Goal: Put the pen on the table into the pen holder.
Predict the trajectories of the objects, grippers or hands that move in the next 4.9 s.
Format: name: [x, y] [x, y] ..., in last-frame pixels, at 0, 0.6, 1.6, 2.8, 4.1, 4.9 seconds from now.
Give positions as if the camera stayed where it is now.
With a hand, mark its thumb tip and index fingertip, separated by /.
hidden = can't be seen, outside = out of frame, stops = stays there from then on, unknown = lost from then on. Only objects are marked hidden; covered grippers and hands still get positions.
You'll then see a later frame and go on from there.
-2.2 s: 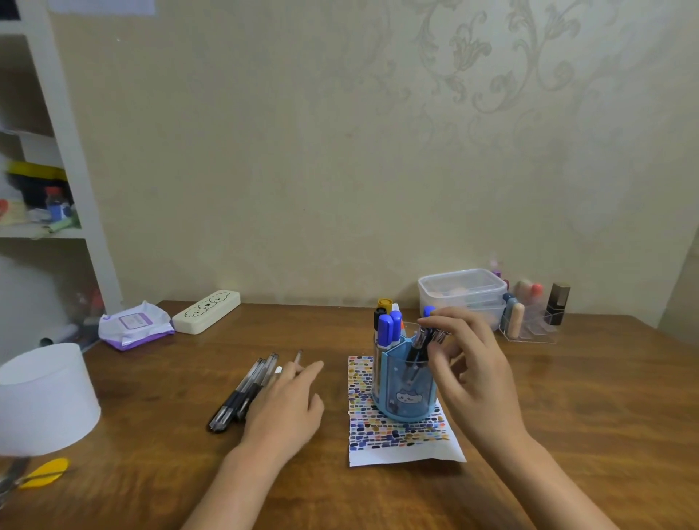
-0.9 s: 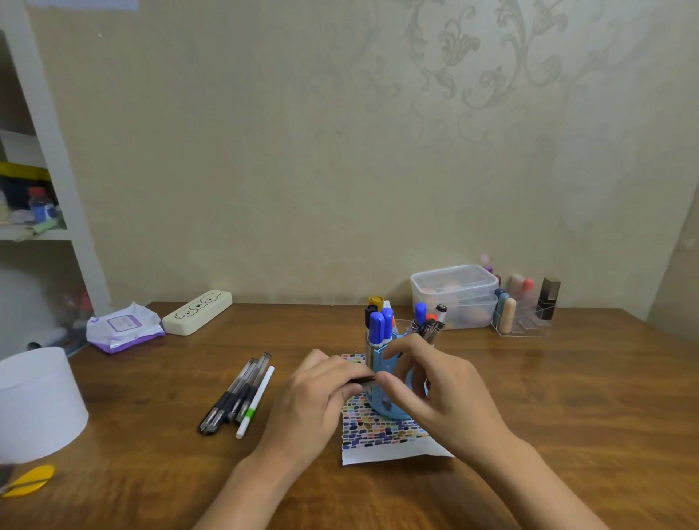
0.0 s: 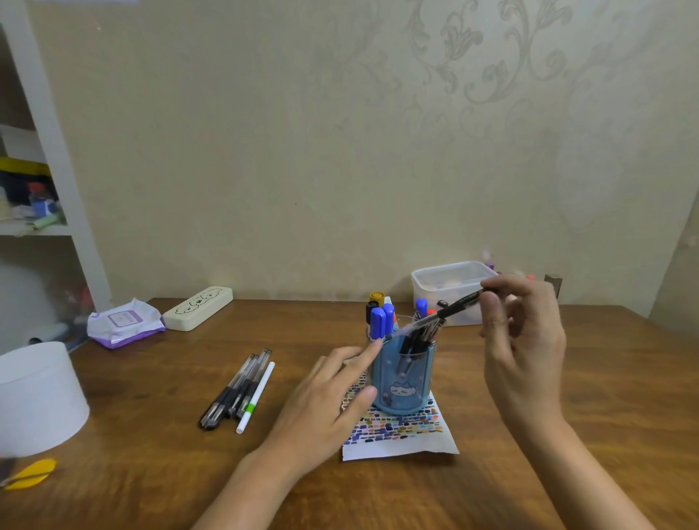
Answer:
black gel pen with clear barrel: [446, 311] [417, 336] hidden hidden hidden hidden
white pen with green band: [256, 398] [256, 398] hidden [334, 402] [442, 341] [454, 314]
left hand: [375, 383]/[382, 335] [375, 383]/[384, 336] [317, 376]/[320, 353] [342, 390]/[350, 390] [369, 374]/[371, 335] [370, 375]/[367, 329]
right hand: [491, 293]/[490, 284] [439, 322]/[428, 296] [419, 348]/[409, 305] [420, 348]/[406, 308] [468, 304]/[460, 326] [487, 297]/[473, 292]

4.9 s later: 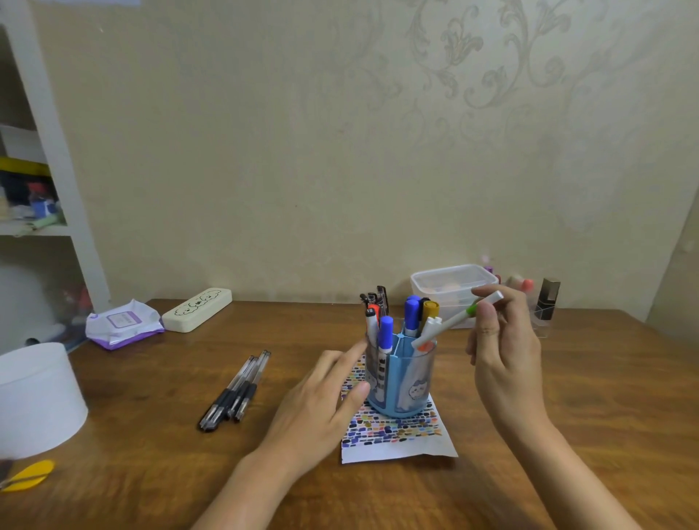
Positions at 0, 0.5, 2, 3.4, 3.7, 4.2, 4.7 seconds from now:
white pen with green band: [457, 319] [416, 347] hidden hidden hidden hidden hidden
black gel pen with clear barrel: [252, 386] [252, 386] [263, 360] [376, 363] [429, 336] [454, 325] [452, 323]
left hand: [370, 377]/[367, 332] [371, 379]/[369, 332] [297, 381]/[299, 361] [360, 371]/[374, 349] [369, 375]/[375, 336] [366, 375]/[373, 335] [373, 384]/[384, 345]
right hand: [487, 301]/[473, 295] [432, 334]/[431, 318] [408, 362]/[397, 365] [394, 360]/[390, 354] [455, 314]/[450, 327] [481, 299]/[476, 320] [462, 311]/[465, 313]

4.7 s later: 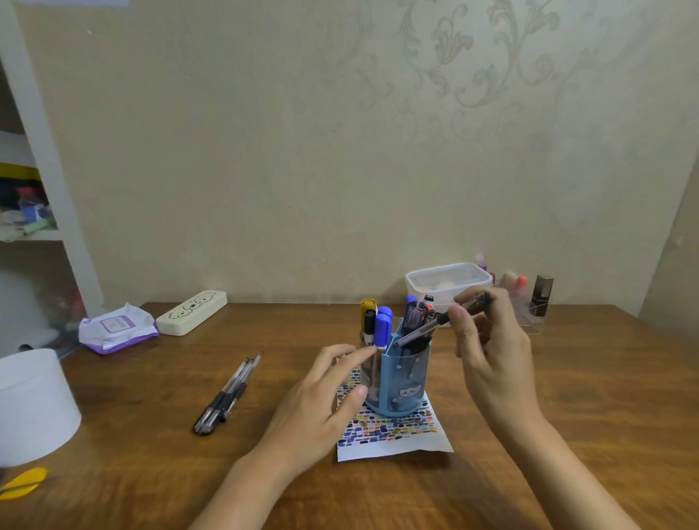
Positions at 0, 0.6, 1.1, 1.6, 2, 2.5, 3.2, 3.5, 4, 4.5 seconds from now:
black gel pen with clear barrel: [441, 321] [414, 331] hidden hidden hidden hidden hidden hidden hidden hidden
black gel pen with clear barrel: [240, 387] [240, 387] [260, 400] [278, 412] [292, 422] [323, 403] [397, 350] [423, 334] [421, 336] hidden
left hand: [368, 384]/[378, 345] [368, 385]/[384, 348] [296, 383]/[292, 354] [297, 377]/[295, 352] [280, 394]/[312, 365] [316, 391]/[327, 389] [357, 372]/[363, 331] [362, 378]/[371, 339] [367, 385]/[385, 346] [333, 370]/[346, 328]
right hand: [454, 309]/[457, 311] [424, 337]/[417, 309] [409, 356]/[399, 331] [398, 364]/[385, 342] [396, 364]/[384, 350] [388, 370]/[374, 367] [420, 324]/[412, 324] [452, 308]/[442, 306] [431, 314]/[447, 292] [428, 332]/[415, 315]

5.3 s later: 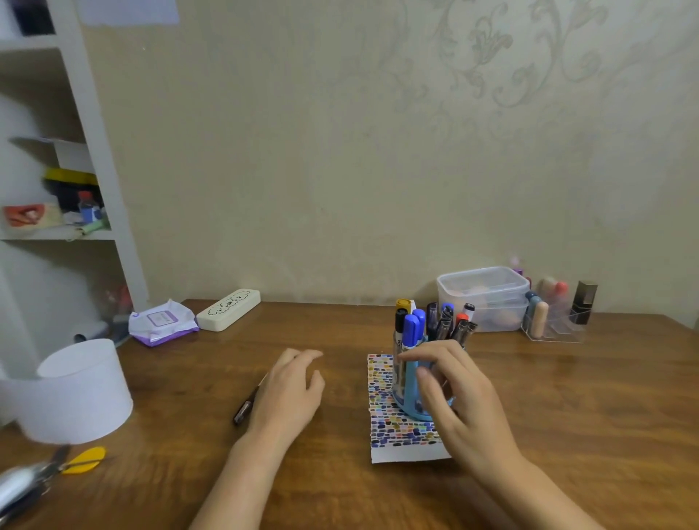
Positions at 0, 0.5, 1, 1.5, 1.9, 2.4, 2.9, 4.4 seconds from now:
black gel pen with clear barrel: [301, 407] [321, 416] [388, 377] [479, 320] [494, 333] [459, 335] hidden hidden
black gel pen with clear barrel: [251, 398] [251, 398] [251, 398] [259, 388] [265, 381] [319, 367] [376, 348] [485, 325]
left hand: [315, 367]/[321, 348] [318, 395]/[348, 388] [372, 383]/[387, 378] [306, 366]/[316, 352] [275, 398]/[272, 376] [314, 374]/[326, 371] [367, 368]/[381, 340] [406, 370]/[401, 330]
right hand: [423, 368]/[402, 359] [412, 378]/[393, 377] [415, 362]/[417, 329] [496, 305]/[495, 287] [482, 312]/[495, 281] [445, 327]/[448, 310] [434, 346]/[440, 331] [490, 312]/[511, 283]

